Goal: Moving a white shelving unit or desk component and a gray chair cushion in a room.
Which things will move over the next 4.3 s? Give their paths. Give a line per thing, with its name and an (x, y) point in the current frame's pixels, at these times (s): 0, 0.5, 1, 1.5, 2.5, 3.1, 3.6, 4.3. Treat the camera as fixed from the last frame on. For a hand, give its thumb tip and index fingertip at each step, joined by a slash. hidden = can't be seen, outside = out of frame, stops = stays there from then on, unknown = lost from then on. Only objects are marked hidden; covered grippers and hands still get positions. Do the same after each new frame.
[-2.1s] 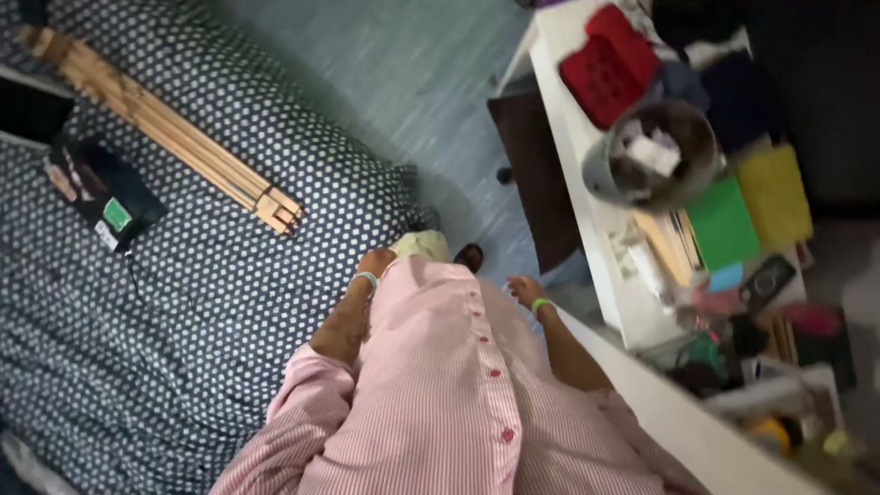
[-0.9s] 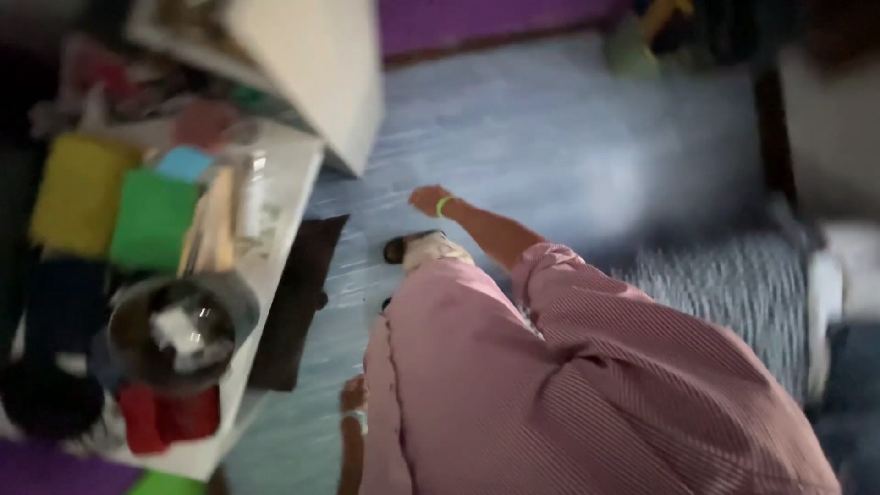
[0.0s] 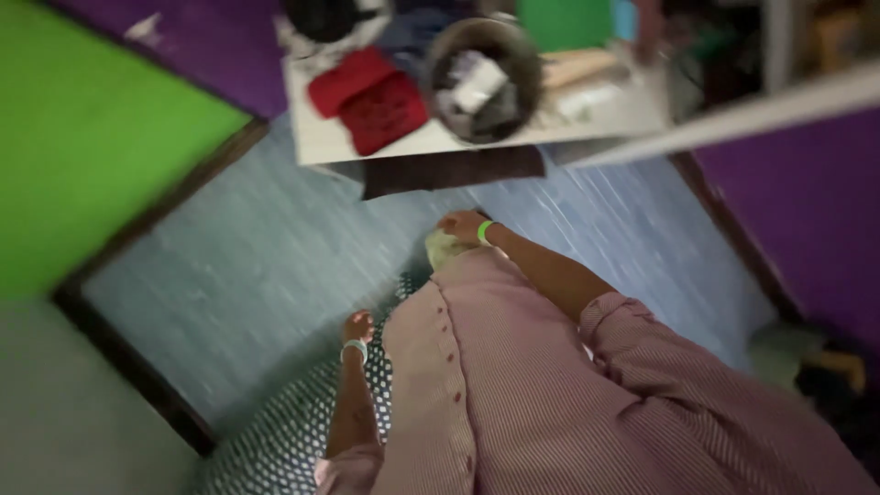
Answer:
white desk: (467, 69) (467, 69) (467, 69) (437, 31) (436, 45) (403, 112) (384, 152) (326, 227)
left hand: (367, 310)/(370, 305) (331, 217)/(333, 210) (254, 96)/(262, 92) (288, 26)/(299, 20) outside (321, 57)/(316, 56) (300, 91)/(297, 93) (276, 147)/(270, 145)
right hand: (443, 229)/(438, 226) (404, 215)/(398, 206) (354, 171)/(353, 175) (344, 153)/(346, 165) (356, 187)/(349, 192) (375, 248)/(377, 254) (359, 277)/(363, 282) (356, 324)/(361, 325)

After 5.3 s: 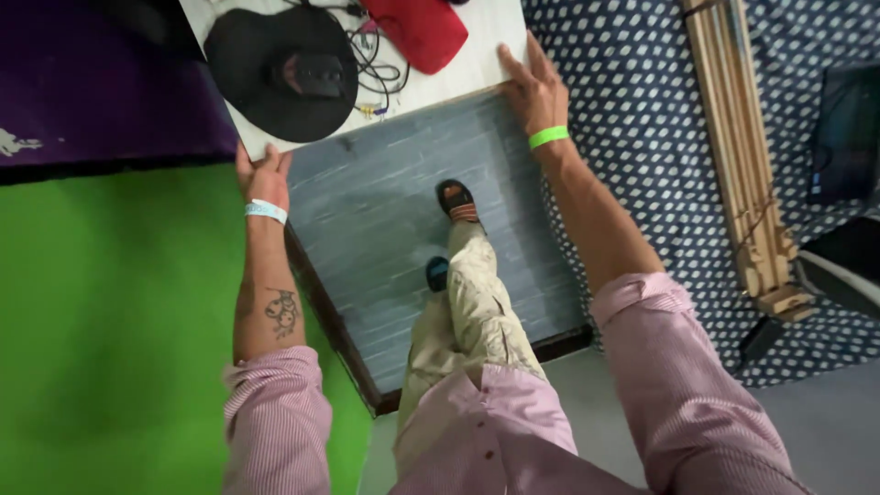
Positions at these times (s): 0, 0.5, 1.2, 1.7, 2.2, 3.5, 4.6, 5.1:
white desk: (364, 62) (377, 69) (375, 80) (380, 71) (359, 43) (365, 69) (352, 95) (337, 106)
left hand: (273, 146)/(248, 125) (262, 121)/(243, 104) (256, 117)/(230, 110) (260, 131)/(235, 131) (256, 145)/(242, 147) (266, 153)/(286, 139) (250, 141)/(269, 121) (244, 144)/(264, 123)
right hand: (505, 86)/(502, 46) (499, 64)/(500, 28) (518, 40)/(522, 39) (506, 58)/(503, 25) (488, 73)/(508, 16) (507, 44)/(508, 46) (505, 72)/(514, 77) unknown

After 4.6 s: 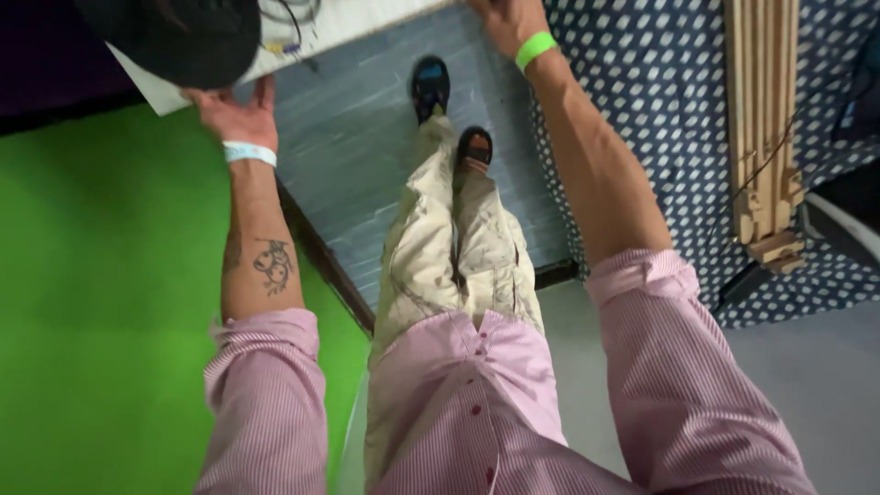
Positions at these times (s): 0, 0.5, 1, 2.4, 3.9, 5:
white desk: (282, 30) (275, 38) (280, 38) outside outside outside
left hand: (176, 93)/(198, 62) (171, 97)/(193, 65) (176, 101)/(195, 73) (324, 84)/(307, 79) outside outside

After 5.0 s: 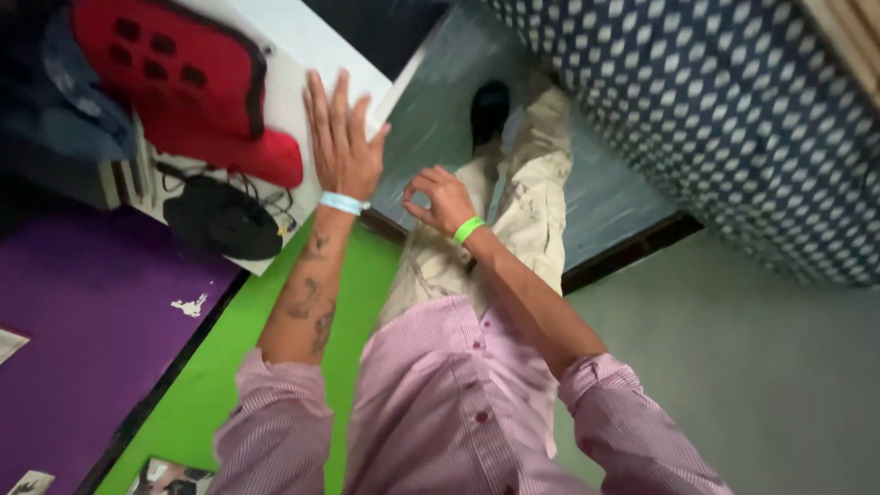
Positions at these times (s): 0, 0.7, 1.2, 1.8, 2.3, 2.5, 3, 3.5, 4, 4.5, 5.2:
white desk: (220, 110) (229, 183) (263, 245) (263, 245) (263, 245) (263, 245) (263, 245) (263, 245) (62, 174) (54, 60) (64, 143)
left hand: (388, 119)/(365, 96) (330, 178)/(336, 138) (345, 234)/(332, 209) (436, 244)/(432, 231) (376, 257)/(375, 249) (343, 258)/(341, 249) (289, 267)/(290, 255) (288, 203)/(283, 189) (366, 120)/(339, 38) unknown
right hand: (406, 204)/(412, 197) (437, 236)/(438, 231) (472, 281)/(471, 278) (478, 319)/(474, 314) (410, 272)/(409, 268) (383, 269)/(382, 264) (326, 228)/(325, 224) (317, 203)/(315, 196) (284, 209)/(259, 193) (282, 200)/(280, 186) (280, 218)/(299, 211)

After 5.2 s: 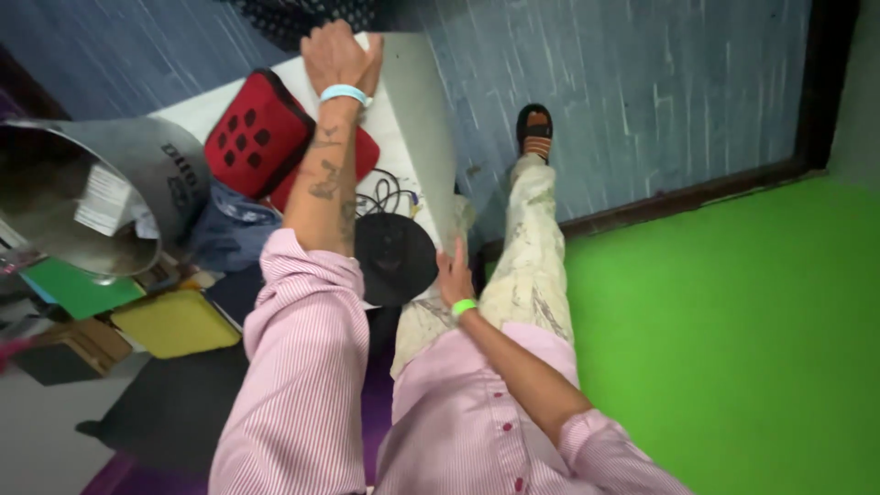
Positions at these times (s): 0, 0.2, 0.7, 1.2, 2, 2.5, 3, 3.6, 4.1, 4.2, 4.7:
white desk: (227, 220) (219, 226) (235, 219) (231, 216) (225, 228) (214, 238) (221, 228) stops
left hand: (374, 25)/(346, 33) (373, 29)/(347, 33) (369, 36)/(347, 36) (365, 37)/(345, 39) (371, 34)/(348, 31) (377, 26)/(348, 1) (369, 34)/(353, 33) (372, 38)/(355, 37) (375, 24)/(358, 20) (373, 28)/(360, 27) (373, 26)/(357, 27)

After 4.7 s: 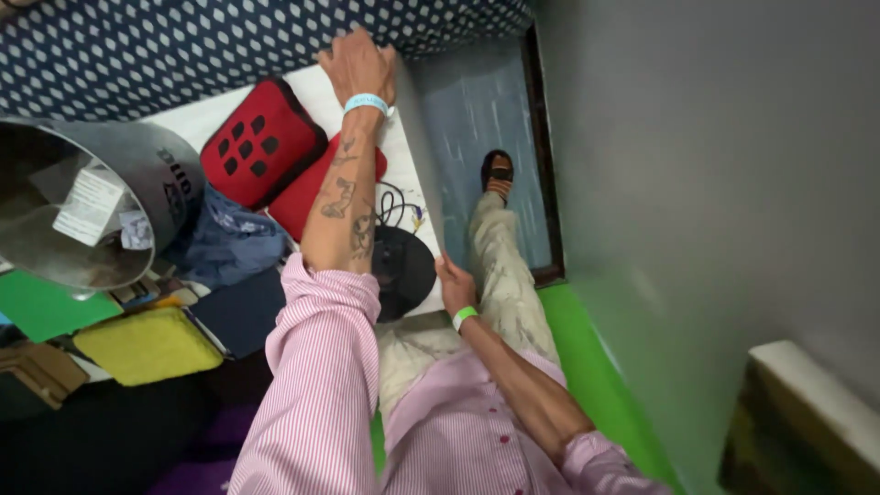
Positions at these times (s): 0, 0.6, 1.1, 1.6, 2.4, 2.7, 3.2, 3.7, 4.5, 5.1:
white desk: (220, 241) (216, 235) (257, 197) (225, 185) (221, 163) stops
chair with gray back cushion: (110, 440) (110, 440) (110, 440) (110, 440) (253, 353) (251, 365) (267, 352) (294, 344) (317, 368) (340, 407)
left hand: (385, 45)/(368, 46) (384, 51)/(367, 39) (343, 273)/(317, 251) (305, 429)/(292, 438) (284, 421)/(293, 432) (272, 425)/(280, 450) (304, 428)/(300, 439) (325, 421)/(316, 439) (425, 339)/(421, 356) (341, 485)/outside
right hand: (437, 259)/(442, 251) (438, 258)/(442, 253) (470, 212)/(466, 224) (442, 218)/(436, 225) (463, 303)/(473, 303) (402, 337)/(406, 330) (348, 384)/(351, 378) (368, 371)/(364, 368) (417, 390)/(411, 384) (432, 474)/(395, 447)

